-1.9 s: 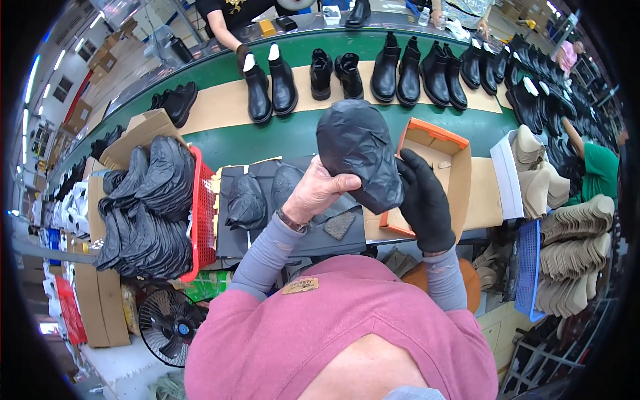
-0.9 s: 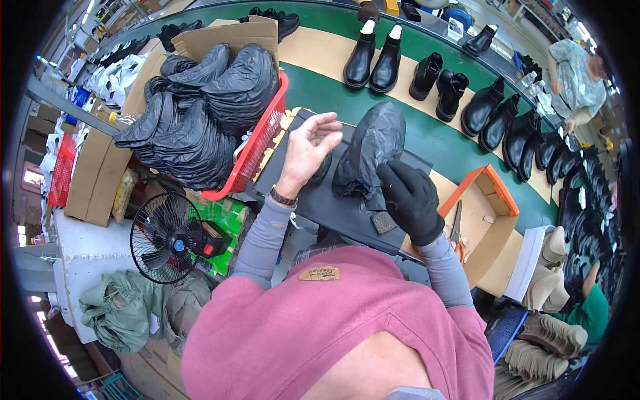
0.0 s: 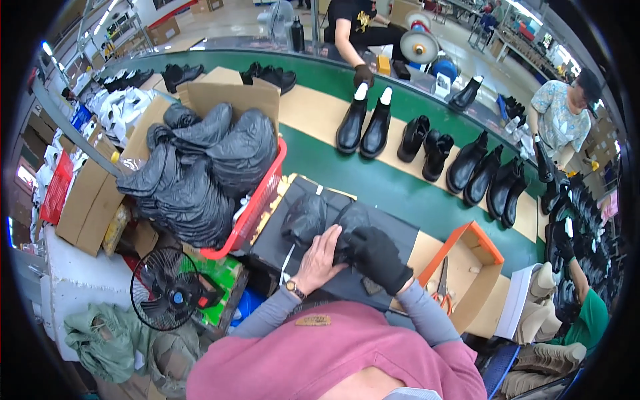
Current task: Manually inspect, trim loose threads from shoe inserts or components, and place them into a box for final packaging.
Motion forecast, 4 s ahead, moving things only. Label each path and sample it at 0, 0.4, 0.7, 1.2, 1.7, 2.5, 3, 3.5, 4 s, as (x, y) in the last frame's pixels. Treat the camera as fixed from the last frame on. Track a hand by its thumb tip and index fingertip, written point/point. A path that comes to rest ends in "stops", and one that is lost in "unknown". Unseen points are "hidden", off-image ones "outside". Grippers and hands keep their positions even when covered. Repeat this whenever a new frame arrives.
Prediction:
black paper-wrapped shoe insert: (351, 226) (354, 225) (347, 228) (432, 255) stops
black paper-wrapped shoe insert: hidden hidden hidden hidden (147, 180) (372, 196) (433, 266) (425, 285) (435, 275)
left hand: (343, 265)/(340, 226) (334, 258)/(343, 227) (336, 261)/(342, 228) (179, 120)/(163, 105) (163, 172)/(142, 151) (383, 256)/(384, 190) (412, 232)/(420, 196) (440, 271)/(434, 267) (440, 268)/(444, 260)
right hand: (353, 255)/(347, 235) (342, 265)/(339, 242) (340, 260)/(340, 243) (379, 262)/(387, 231) (391, 259)/(400, 232) (399, 251)/(388, 222) (461, 272)/(465, 256) (444, 285)/(450, 282) (442, 278)/(454, 273)

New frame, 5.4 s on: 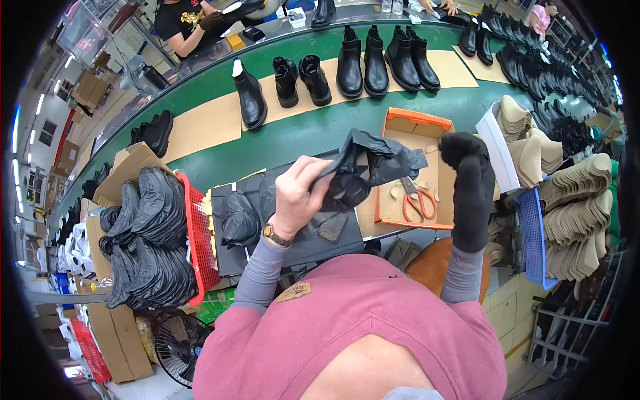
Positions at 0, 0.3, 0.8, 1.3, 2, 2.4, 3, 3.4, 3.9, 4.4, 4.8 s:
black paper-wrapped shoe insert: (366, 168) (366, 194) (376, 222) (363, 194) (362, 195) (354, 204) (365, 186) (365, 178) (366, 176) (374, 174) (389, 172)
orange-handled scissors: (414, 195) (414, 195) (414, 195) (414, 195) (414, 195) (414, 195) (414, 195) (409, 191) (408, 187) (422, 189) (436, 189)
left hand: (332, 178)/(332, 165) (334, 182)/(332, 170) (352, 216)/(346, 188) (332, 187)/(329, 155) (329, 183)/(331, 149) (351, 190)/(345, 175) (355, 187)/(366, 161) (352, 172)/(359, 153) (353, 169)/(360, 153) (359, 167)/(367, 151) (374, 163)/(385, 145)
right hand: (440, 163)/(443, 141) (414, 177)/(415, 162) (400, 174)/(396, 169) (380, 189)/(373, 166) (404, 169)/(397, 166) (350, 208)/(346, 193) (376, 195)/(369, 177) (416, 203)/(419, 199) (411, 196)/(424, 184) (427, 214)/(429, 210) (439, 199)/(436, 212)

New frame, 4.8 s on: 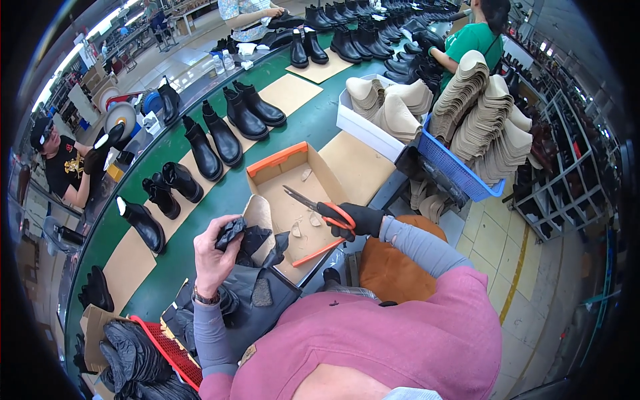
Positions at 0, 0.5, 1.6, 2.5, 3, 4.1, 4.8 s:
orange-handled scissors: (320, 209) (317, 231) (315, 233) (309, 239) (312, 240) (302, 239) (306, 238)
left hand: (239, 235)/(236, 217) (241, 220)/(237, 208) (244, 230)/(243, 215) (242, 234)/(241, 224) (242, 238)/(244, 226) (245, 242)/(245, 231) (252, 237)/(251, 228)
right hand: (326, 217)/(332, 228) (345, 239)/(336, 248) (324, 260)/(328, 239) (319, 255)/(326, 249) (323, 258)/(323, 249) (313, 262)/(312, 248) (312, 259)/(317, 249)

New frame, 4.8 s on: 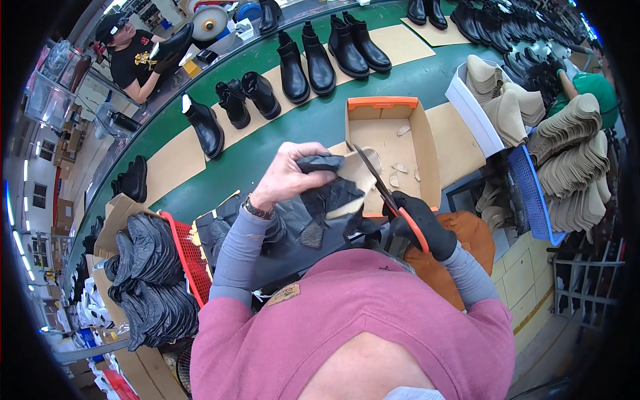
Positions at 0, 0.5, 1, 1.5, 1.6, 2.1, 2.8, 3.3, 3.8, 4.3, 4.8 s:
black paper-wrapped shoe insert: (338, 185) (346, 180) (357, 179) (357, 189) (363, 197) (339, 217) (310, 177) (313, 186) (294, 170) (304, 169) (309, 171)
orange-handled scissors: (394, 203) (392, 192) (399, 188) (397, 178) (394, 170) (374, 191) stops
left hand: (333, 176)/(335, 167) (344, 177)/(343, 166) (355, 178)/(355, 170) (356, 187)/(368, 163) (355, 192)/(377, 164) (337, 212)/(344, 147) (305, 180)/(292, 153) (305, 187)/(303, 157) (279, 171)/(282, 156) (284, 170)/(287, 156) (292, 174)/(293, 163)
right hand: (383, 224)/(390, 215) (382, 221)/(391, 215) (389, 217)/(393, 209) (392, 196)/(399, 189) (392, 182)/(408, 181) (345, 203)/(332, 191) (352, 212)/(345, 201) (330, 187)/(313, 172) (361, 165)/(346, 127) (378, 120)/(361, 107) (363, 142)/(358, 125)

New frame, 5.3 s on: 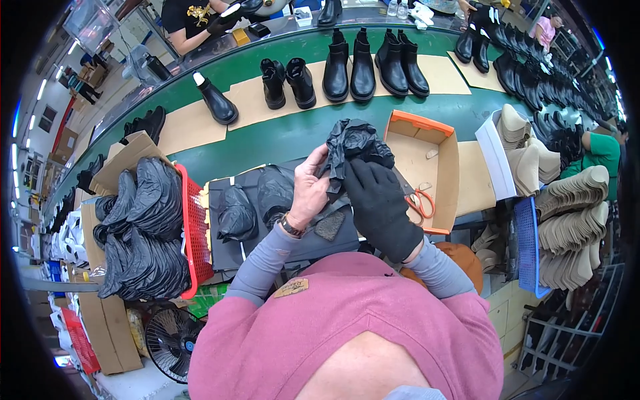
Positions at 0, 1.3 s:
black paper-wrapped shoe insert: (354, 155) (325, 156)
left hand: (338, 171)/(337, 142) (313, 174)/(295, 139)
right hand: (356, 196)/(348, 165) (363, 185)/(352, 169)

